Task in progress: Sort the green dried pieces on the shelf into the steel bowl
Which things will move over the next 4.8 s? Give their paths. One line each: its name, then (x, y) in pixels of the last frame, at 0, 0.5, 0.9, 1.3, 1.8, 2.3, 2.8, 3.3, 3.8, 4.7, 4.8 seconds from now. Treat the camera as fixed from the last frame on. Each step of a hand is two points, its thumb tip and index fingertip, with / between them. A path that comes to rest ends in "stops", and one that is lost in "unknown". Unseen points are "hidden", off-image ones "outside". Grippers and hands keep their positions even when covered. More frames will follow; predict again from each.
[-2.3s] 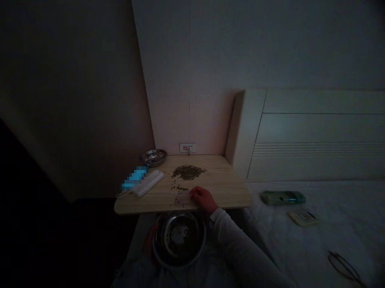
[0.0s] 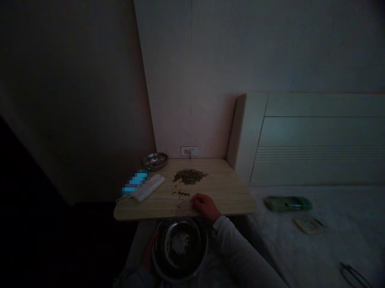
clear plastic scraper: (185, 206) (183, 201) (181, 204) (180, 203) (184, 197) (184, 201) (183, 201) (184, 202) (183, 204) stops
right hand: (195, 204)/(192, 203) (194, 199)/(190, 197) (191, 202)/(187, 199) (190, 202)/(186, 200) (193, 196)/(190, 194) (193, 199)/(189, 197) (194, 201)/(190, 198) stops

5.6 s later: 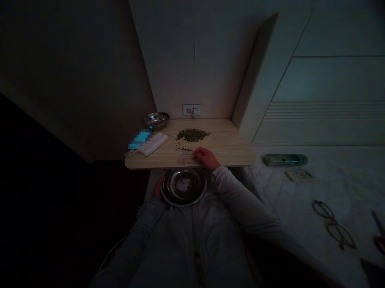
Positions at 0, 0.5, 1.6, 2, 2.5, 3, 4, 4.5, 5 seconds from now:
clear plastic scraper: (186, 158) (186, 159) (186, 159) (186, 159) (186, 159) (186, 159) (193, 148) stops
right hand: (196, 156)/(193, 155) (196, 156)/(193, 154) (196, 156)/(193, 156) (196, 156)/(193, 156) (196, 156)/(193, 155) (196, 156)/(193, 156) (204, 148)/(200, 147) stops

